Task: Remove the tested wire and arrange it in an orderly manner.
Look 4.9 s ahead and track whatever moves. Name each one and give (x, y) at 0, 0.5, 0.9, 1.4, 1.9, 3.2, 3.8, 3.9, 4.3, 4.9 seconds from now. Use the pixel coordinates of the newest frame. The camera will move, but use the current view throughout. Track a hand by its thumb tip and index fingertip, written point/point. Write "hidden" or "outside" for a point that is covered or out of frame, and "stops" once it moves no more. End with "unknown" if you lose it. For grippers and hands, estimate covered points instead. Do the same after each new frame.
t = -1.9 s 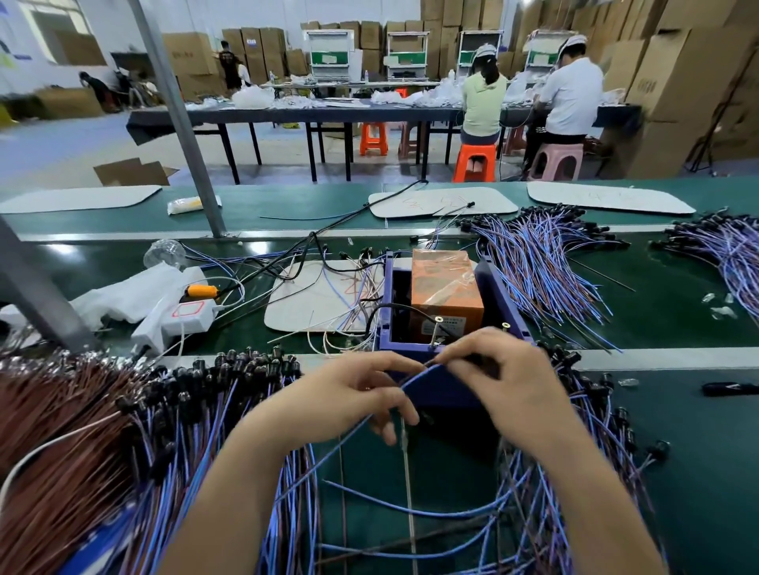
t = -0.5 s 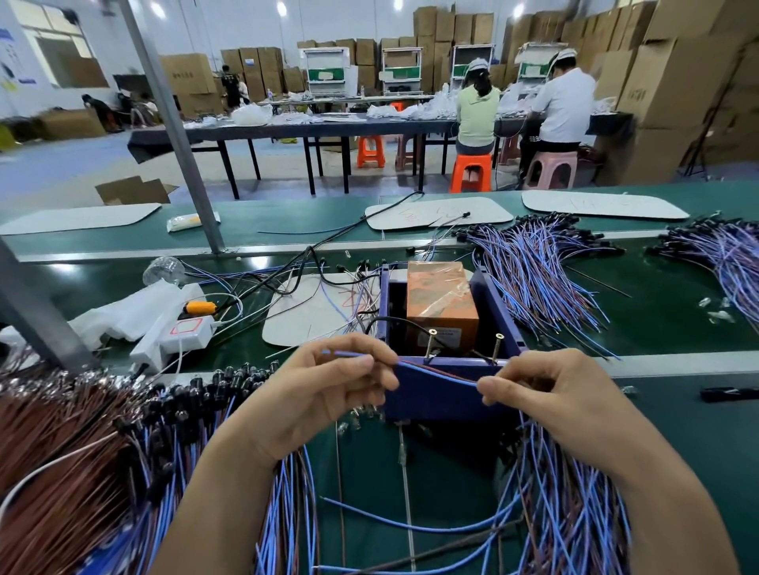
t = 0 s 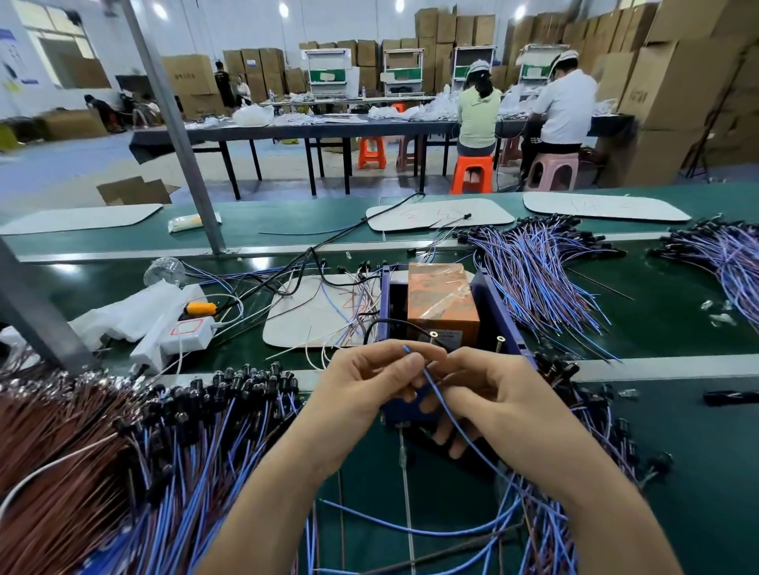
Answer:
blue and brown wire with bulb socket: (489, 462) (472, 420) (501, 447) (470, 527) (479, 535) (478, 552) (477, 554) (477, 555) (475, 562) (507, 498)
left hand: (421, 359)/(443, 353) (430, 363)/(429, 346) (420, 358)/(430, 359) (420, 378)/(420, 383) (430, 378)/(435, 366) (419, 377)/(424, 389) (417, 379)/(423, 390) (416, 379)/(424, 389) (429, 388)/(438, 399) (335, 395)/(343, 394)
right hand: (442, 391)/(418, 385) (432, 362)/(433, 372) (459, 346)/(458, 357) (526, 362)/(516, 360) (525, 366)/(511, 359) (528, 369)/(527, 390) (519, 390)/(504, 400) (521, 389)/(507, 399) (502, 388)/(499, 396) (486, 444)/(483, 455)

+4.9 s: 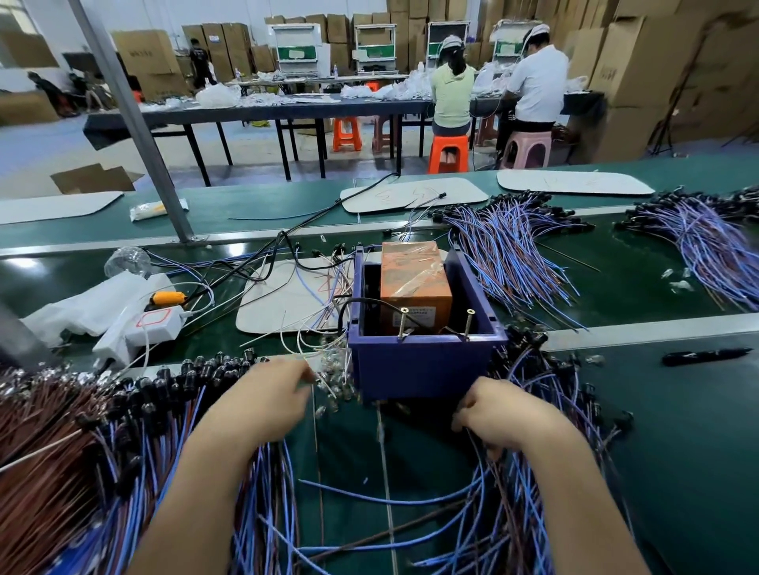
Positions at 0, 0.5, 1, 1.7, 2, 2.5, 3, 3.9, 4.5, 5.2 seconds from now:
blue and brown wire with bulb socket: hidden hidden (294, 349) (452, 395) (473, 421) (452, 461) (462, 397) (487, 475) (485, 496) (484, 497)
left hand: (309, 377)/(319, 376) (282, 414)/(294, 395) (313, 301)/(323, 280) (436, 503)/(472, 506) (410, 366)/(430, 366) (370, 314)/(389, 313) (397, 333)/(413, 323) (397, 354)/(414, 361) (395, 366)/(408, 375) (399, 367)/(410, 377)
right hand: (460, 416)/(458, 426) (506, 386)/(507, 411) (509, 301)/(476, 332) (472, 298)/(459, 284) (437, 322)/(426, 316) (383, 404)/(385, 395) (400, 343)/(403, 343) (495, 330)/(491, 333) (493, 349)/(490, 358) (504, 339)/(499, 345)

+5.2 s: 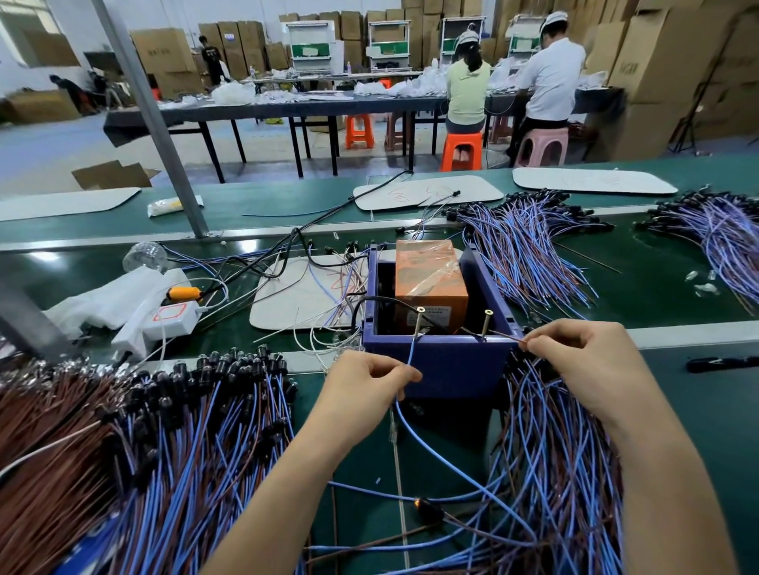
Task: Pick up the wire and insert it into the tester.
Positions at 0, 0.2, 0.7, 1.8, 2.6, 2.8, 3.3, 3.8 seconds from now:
blue and brown wire with bulb socket: (500, 503) (501, 505) (493, 510) (510, 475) hidden hidden hidden hidden
blue and brown wire with bulb socket: hidden hidden hidden hidden hidden (310, 423) (478, 429) (494, 459)
left hand: (414, 367)/(425, 377) (413, 369)/(423, 376) (435, 346)/(456, 340) (344, 427)/(372, 417) (293, 403)/(301, 396) (331, 312)/(330, 306) (429, 528)/(496, 555) (382, 309)/(402, 299)
right hand: (522, 341)/(518, 347) (514, 346)/(510, 355) (469, 359)/(472, 363) (558, 446)/(516, 405) (456, 427)/(445, 384) (410, 360)/(397, 370) (488, 285)/(480, 312) (414, 352)/(407, 385)

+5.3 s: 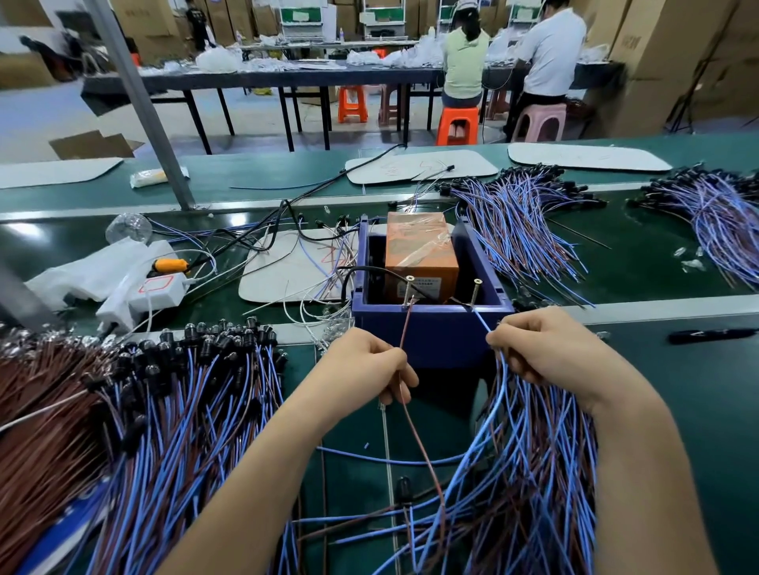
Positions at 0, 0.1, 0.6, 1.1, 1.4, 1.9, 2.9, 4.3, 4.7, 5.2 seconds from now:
blue and brown wire with bulb socket: (451, 492) (446, 496) (500, 530) (504, 534) (508, 532) (501, 527) hidden hidden hidden hidden
left hand: (394, 360)/(416, 386) (392, 358)/(414, 385) (371, 361)/(392, 384) (369, 359)/(381, 378) (369, 357)/(380, 376) (388, 342)/(402, 365) (306, 353)/(316, 334) (231, 336)/(246, 326) (229, 343)/(236, 324) (215, 366)/(222, 353)
right hand: (484, 337)/(507, 362) (484, 338)/(506, 362) (486, 339)/(507, 363) (490, 339)/(507, 365) (492, 339)/(506, 364) (558, 282)/(559, 302) (494, 297)/(484, 366) (508, 300)/(517, 311) stops

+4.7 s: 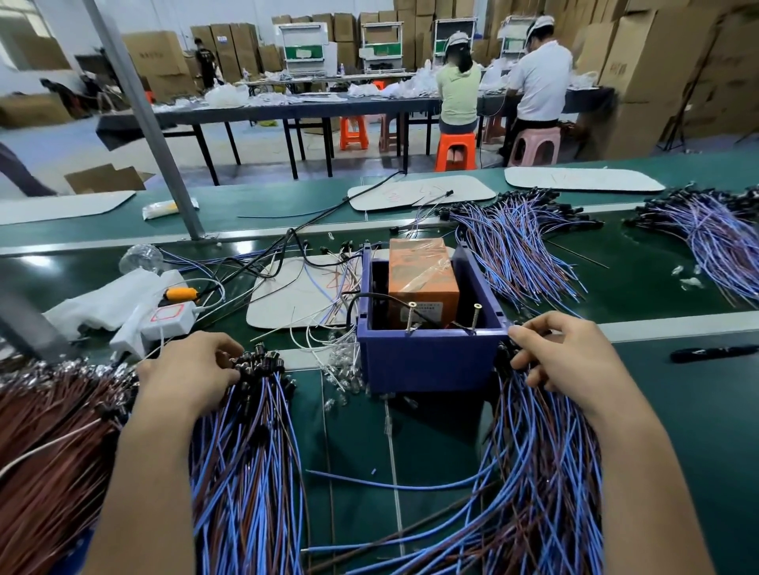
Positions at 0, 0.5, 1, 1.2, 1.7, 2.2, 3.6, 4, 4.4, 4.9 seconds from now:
blue and brown wire with bulb socket: hidden hidden (268, 368) (350, 351) (523, 372) (437, 404) (384, 484) (395, 485) (393, 491) (392, 493)
left hand: (238, 369)/(245, 351) (225, 393)/(232, 379) (293, 294)/(285, 286) (405, 325)/(402, 310) (532, 523)/(540, 509) (404, 314)/(435, 301) (418, 355)/(431, 352) (391, 375)/(412, 375) (374, 369)/(397, 369) (369, 362)/(384, 375)
right hand: (509, 324)/(516, 337) (508, 325)/(515, 339) (484, 294)/(461, 334) (426, 300)/(381, 359) (524, 275)/(486, 276) (379, 354)/(400, 419) (478, 319)/(463, 315) (490, 351)/(477, 364) stops

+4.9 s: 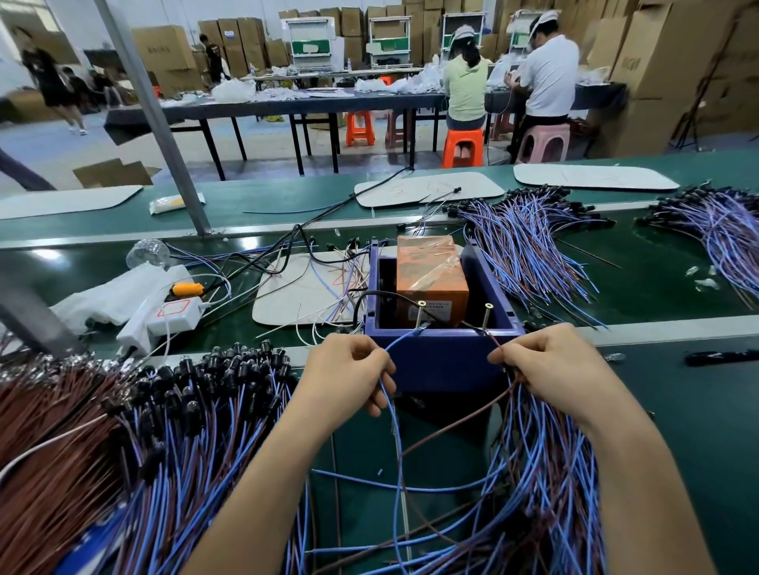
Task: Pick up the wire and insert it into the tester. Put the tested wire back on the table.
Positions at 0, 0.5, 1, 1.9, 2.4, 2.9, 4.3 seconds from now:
blue and brown wire with bulb socket: (400, 496) (408, 500) (409, 501) (434, 407) (398, 319) hidden hidden
left hand: (377, 361)/(392, 375) (382, 371)/(390, 389) (390, 375)/(401, 396) (372, 295)/(398, 293) unknown
right hand: (496, 350)/(485, 365) (495, 352)/(482, 363) (495, 349)/(484, 360) (415, 440)/(391, 419) (482, 328)/(481, 425) (532, 420)/(531, 427) (383, 321)/(339, 364)

